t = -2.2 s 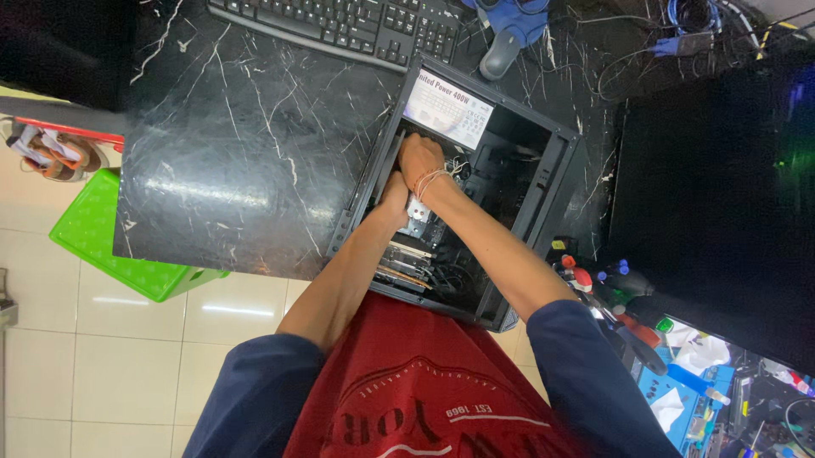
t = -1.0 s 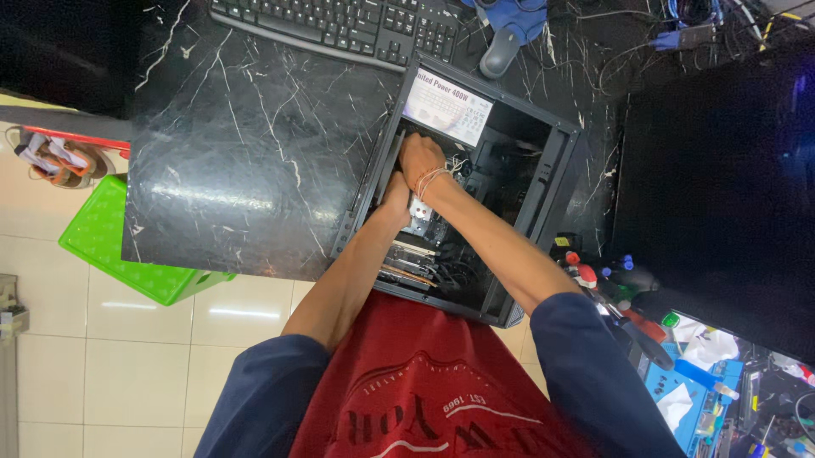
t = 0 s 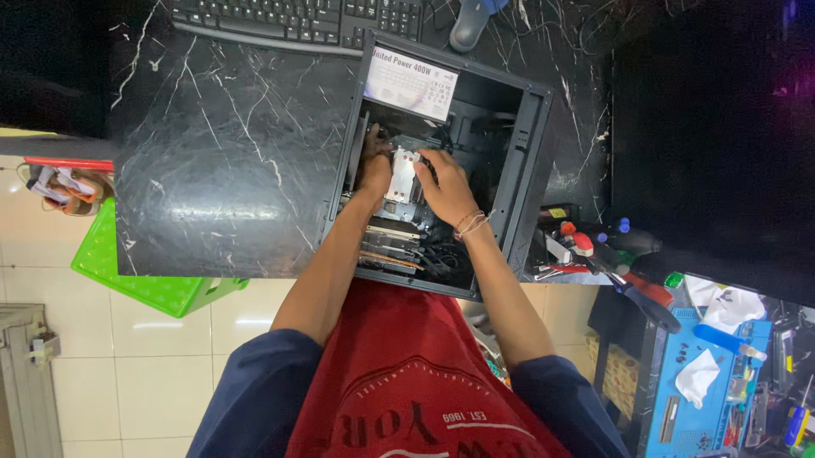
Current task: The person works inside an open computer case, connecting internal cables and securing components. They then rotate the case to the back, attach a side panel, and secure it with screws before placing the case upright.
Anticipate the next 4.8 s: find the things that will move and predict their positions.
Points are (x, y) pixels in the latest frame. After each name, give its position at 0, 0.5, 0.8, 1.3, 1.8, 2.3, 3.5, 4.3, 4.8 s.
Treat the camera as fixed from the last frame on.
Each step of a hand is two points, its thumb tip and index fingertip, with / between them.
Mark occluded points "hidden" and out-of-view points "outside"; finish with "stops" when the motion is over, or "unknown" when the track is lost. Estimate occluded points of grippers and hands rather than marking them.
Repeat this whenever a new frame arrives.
left hand: (381, 150)/(375, 126) (383, 156)/(374, 128) (384, 156)/(375, 129) (394, 152)/(388, 146) (412, 153)/(404, 148) (409, 171)/(414, 150) (387, 195)/(397, 190) (325, 136)/(331, 149) (324, 147)/(329, 148)
right hand: (418, 161)/(415, 147) (418, 163)/(414, 151) (418, 160)/(414, 149) (429, 157)/(422, 150) (420, 191)/(430, 173) (435, 193)/(432, 194) (425, 204)/(419, 215) (365, 181)/(369, 182) (328, 180)/(365, 172)

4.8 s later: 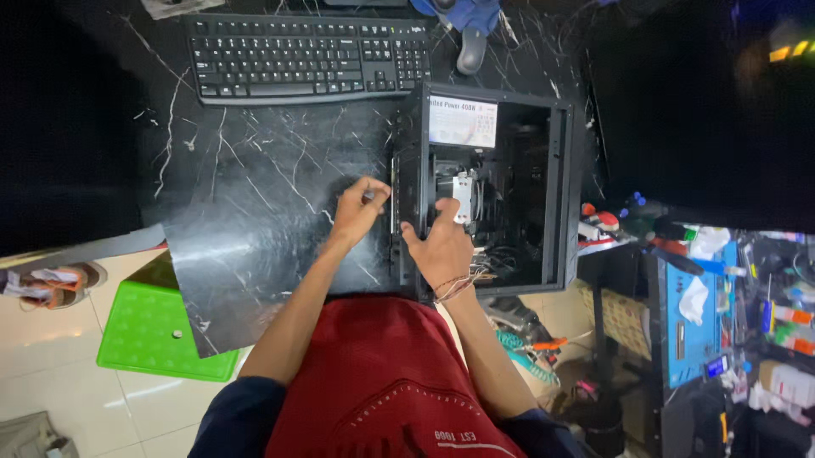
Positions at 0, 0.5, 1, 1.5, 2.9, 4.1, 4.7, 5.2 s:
black computer case: (481, 191) (479, 197) (445, 202) (422, 206) (450, 207) (514, 212) (537, 215) (540, 213)
left hand: (386, 192)/(388, 191) (385, 193)/(384, 186) (355, 157)/(345, 142) (359, 167)/(336, 144) (404, 178)/(372, 172) (523, 168)/(507, 146) (533, 164)/(532, 116) (514, 131)/(520, 92)
right hand: (412, 224)/(441, 209) (414, 227)/(432, 210) (411, 241)/(427, 220) (428, 255)/(442, 230) (508, 241)/(504, 225) (572, 225)/(562, 222) (608, 160)/(610, 153) (574, 139)/(569, 139)

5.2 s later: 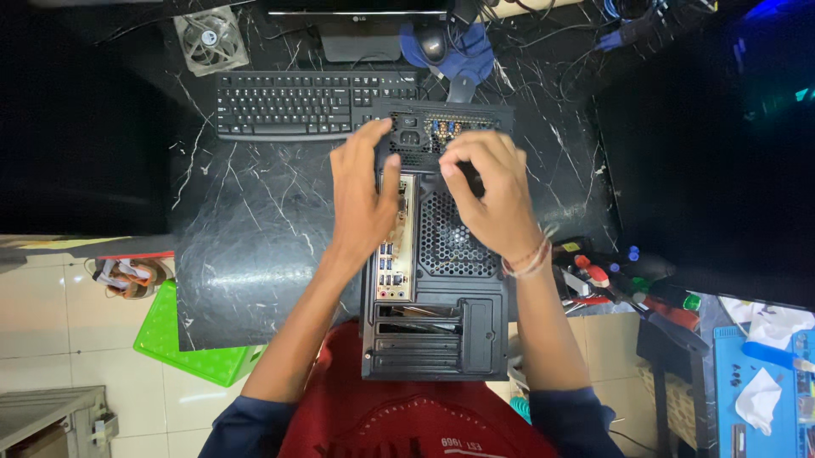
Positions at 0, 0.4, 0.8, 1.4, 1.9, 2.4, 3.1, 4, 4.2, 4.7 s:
left hand: (393, 157)/(395, 120) (380, 123)/(390, 98) (377, 120)/(380, 102) (365, 134)/(362, 103) (372, 300)/(375, 283) (360, 368)/(366, 363) (360, 365)/(358, 366) (355, 372)/(357, 367) (352, 374)/(353, 370) (366, 373)/(363, 364)
right hand: (444, 165)/(441, 166) (495, 126)/(484, 118) (504, 134)/(498, 121) (406, 139)/(397, 131) (382, 119)/(394, 122) (396, 117)/(385, 123) (384, 122)/(351, 96) (372, 122)/(354, 94) (367, 122)/(360, 98) (379, 123)/(361, 121)

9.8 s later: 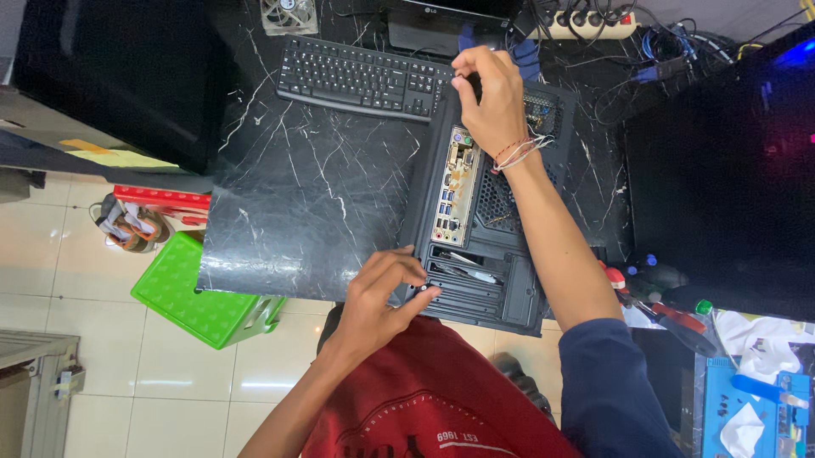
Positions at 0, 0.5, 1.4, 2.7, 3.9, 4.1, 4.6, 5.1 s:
black case side panel: (423, 188) (423, 188) (423, 188) (425, 185) (345, 177) (312, 177) (296, 180) (294, 215)
small black thumbscrew: (460, 74) (462, 76) (457, 73) (452, 162) hidden hidden hidden hidden
left hand: (437, 291)/(420, 287) (434, 283)/(415, 283) (435, 270)/(416, 274) (453, 188)/(434, 143) (310, 187)/(324, 169) (257, 186)/(270, 167) (237, 221)/(243, 190) (228, 234)/(239, 213)
right hand: (460, 79)/(455, 70) (455, 79)/(461, 64) (464, 78)/(451, 60) (461, 129)/(440, 139) (355, 222)/(349, 234) (335, 227)/(331, 235) (338, 242)/(337, 256) (334, 229)/(335, 232)

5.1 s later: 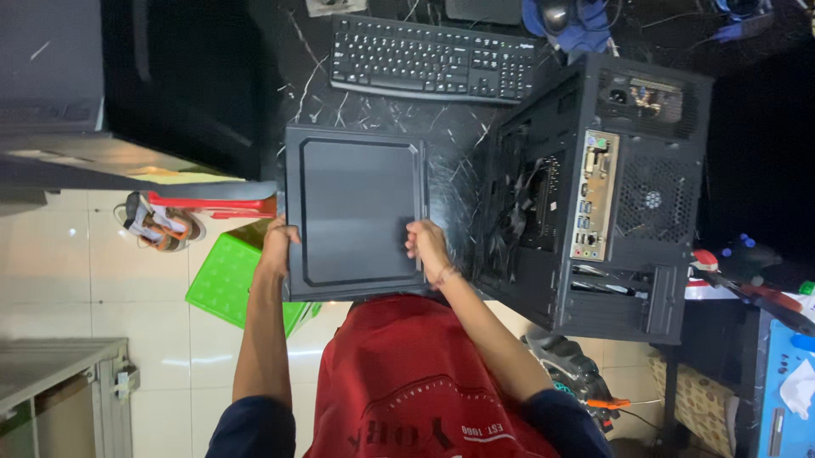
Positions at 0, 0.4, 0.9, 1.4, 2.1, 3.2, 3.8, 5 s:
small black thumbscrew: hidden (395, 226) (388, 217) (518, 286) outside hidden (793, 362) (793, 362)
small black thumbscrew: hidden hidden hidden hidden outside (787, 365) (787, 358) (787, 358)
left hand: (299, 242)/(304, 217) (298, 217)/(286, 202) (345, 229)/(331, 204) (416, 228)/(420, 217) outside (802, 370)/(809, 365) outside (734, 385)/(735, 382)
right hand: (408, 227)/(408, 230) (393, 214)/(385, 210) (390, 216)/(381, 206) (418, 226)/(411, 205) outside (786, 369)/(780, 368) (806, 384)/(802, 376) (719, 338)/(702, 332)

